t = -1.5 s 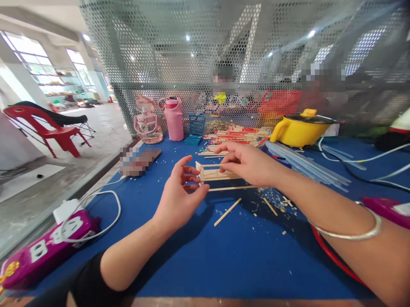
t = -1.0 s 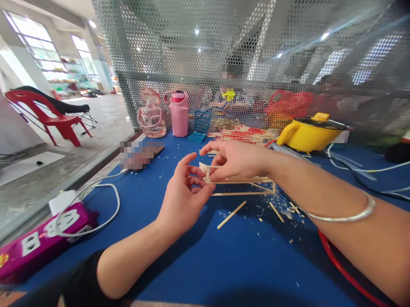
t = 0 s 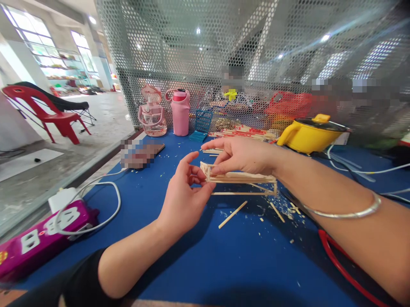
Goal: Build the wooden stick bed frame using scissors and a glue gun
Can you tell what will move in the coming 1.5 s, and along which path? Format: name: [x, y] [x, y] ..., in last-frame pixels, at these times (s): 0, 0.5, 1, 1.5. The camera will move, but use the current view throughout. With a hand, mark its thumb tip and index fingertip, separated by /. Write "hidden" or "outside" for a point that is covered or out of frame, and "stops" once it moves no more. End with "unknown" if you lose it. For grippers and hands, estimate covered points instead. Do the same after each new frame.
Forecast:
red and yellow handled scissors: [329, 239] [329, 239] [329, 239] [346, 237]
left hand: [214, 182]/[200, 155] [214, 182]/[197, 155] [225, 188]/[215, 170] [219, 186]/[209, 172]
right hand: [212, 171]/[199, 148] [233, 156]/[229, 144] [346, 232]/[335, 230] [338, 252]/[325, 232]

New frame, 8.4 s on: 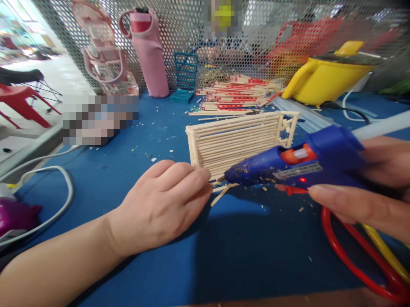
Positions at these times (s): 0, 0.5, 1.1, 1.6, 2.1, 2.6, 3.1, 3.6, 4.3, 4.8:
wooden stick bed frame: [242, 145] [242, 145] [230, 134] [233, 136] [216, 113] [212, 114] [221, 112] [235, 126] [216, 113] [220, 123]
red and yellow handled scissors: [346, 235] [346, 235] [346, 235] [346, 235] [346, 235] [346, 235] [346, 235] [346, 235] [402, 240] [354, 185]
blue hot glue gun: hidden hidden hidden hidden [334, 74] [323, 80] [362, 64] [325, 104] [311, 119] [311, 119]
left hand: [204, 192]/[207, 193] [204, 194]/[207, 193] [197, 146]/[202, 140] [203, 161]/[194, 153] [186, 118]/[172, 121] [195, 124]/[177, 129] [194, 128]/[182, 132] [202, 143]/[202, 144] [176, 120]/[169, 125] [184, 135]/[172, 137]

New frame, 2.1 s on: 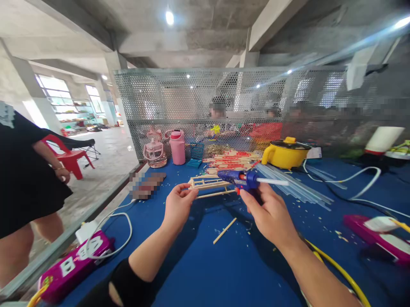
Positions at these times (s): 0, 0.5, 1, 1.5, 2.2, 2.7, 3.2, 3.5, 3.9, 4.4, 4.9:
wooden stick bed frame: [213, 185] [210, 188] [213, 187] [219, 194] [212, 185] [215, 189] [218, 188] [223, 190] [234, 186] stops
red and yellow handled scissors: [298, 258] [298, 258] [298, 258] [298, 258] [304, 254] [297, 229] stops
blue hot glue gun: [243, 181] [238, 185] [245, 182] [258, 184] [270, 185] stops
left hand: [199, 188]/[191, 187] [203, 192]/[195, 193] [203, 194]/[197, 195] [206, 200]/[206, 201] [194, 188]/[190, 190] [197, 195]/[191, 196] [208, 198]/[195, 199] [218, 203]/[201, 205] [228, 212]/[213, 218] [222, 205]/[207, 184] [221, 203]/[205, 183]
right hand: [243, 190]/[241, 185] [239, 196]/[237, 193] [245, 192]/[242, 184] [341, 178]/[343, 164] [290, 237]/[283, 214] [299, 232]/[291, 221] [227, 190]/[233, 200] [225, 189]/[222, 204] [229, 191]/[234, 193] stops

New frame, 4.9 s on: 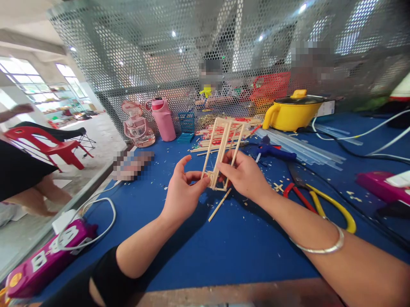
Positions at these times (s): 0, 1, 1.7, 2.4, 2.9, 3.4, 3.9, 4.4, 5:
wooden stick bed frame: [223, 155] [221, 153] [213, 151] [214, 153] [214, 150] [216, 152] [217, 151] [225, 146] [214, 156]
left hand: [211, 176]/[192, 156] [210, 185]/[195, 157] [207, 182]/[193, 153] [195, 160]/[189, 152] [198, 162]/[199, 163] [208, 173]/[193, 150] [208, 170]/[189, 151] [203, 168]/[199, 158] [194, 173]/[192, 159]
right hand: [216, 164]/[224, 165] [213, 167]/[221, 170] [210, 176]/[217, 172] [218, 158]/[218, 171] [213, 168]/[216, 172] [213, 170]/[217, 173] [213, 170]/[217, 172] [220, 161]/[222, 163] [203, 184]/[208, 185]

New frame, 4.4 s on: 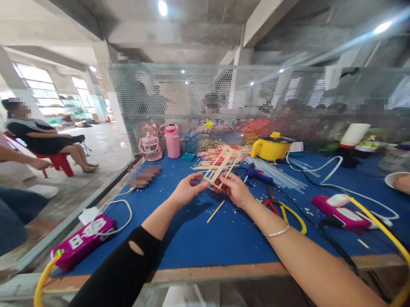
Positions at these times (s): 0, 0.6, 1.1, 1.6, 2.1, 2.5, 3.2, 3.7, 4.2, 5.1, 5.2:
wooden stick bed frame: [222, 167] [214, 174] [211, 181] [212, 182] [212, 181] [212, 181] [211, 182] [213, 181] [213, 179] stops
short wooden stick: hidden hidden [245, 205] [245, 205] [245, 205] [245, 205] [238, 199] [233, 194] [205, 184] stops
left hand: [207, 181]/[202, 174] [199, 184]/[198, 174] [195, 188]/[195, 178] [195, 188]/[197, 183] [194, 187]/[196, 182] [194, 187]/[197, 183] [183, 179]/[183, 179] [200, 190]/[194, 196] [204, 186]/[198, 197] [204, 186]/[199, 192] [204, 186]/[199, 192]
right hand: [219, 177]/[220, 179] [205, 193]/[208, 195] [207, 198]/[200, 188] [206, 200]/[198, 188] [206, 201]/[198, 191] [205, 202]/[198, 191] [261, 213]/[264, 218] [236, 199]/[239, 206] [203, 186]/[205, 191] stops

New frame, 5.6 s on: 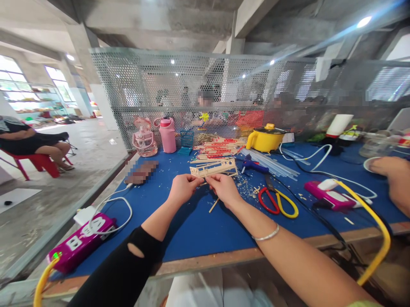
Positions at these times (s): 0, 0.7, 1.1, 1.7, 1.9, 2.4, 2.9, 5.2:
red and yellow handled scissors: [274, 194] [274, 194] [274, 194] [274, 194] [274, 194] [274, 195] [289, 217] hidden
short wooden stick: [206, 175] [206, 174] [206, 174] [233, 206] [232, 208] [234, 207] [225, 195] [220, 198]
left hand: [206, 178]/[199, 185] [204, 178]/[199, 185] [204, 179]/[200, 185] [195, 187]/[191, 188] [194, 191]/[190, 187] [233, 206]/[235, 209] [231, 195]/[229, 203] [219, 203]/[222, 214]
right hand: [205, 176]/[206, 184] [205, 176]/[206, 184] [205, 175]/[205, 183] [239, 207]/[238, 212] [261, 203]/[252, 198] [274, 203]/[275, 192] [283, 228]/[278, 222] unknown

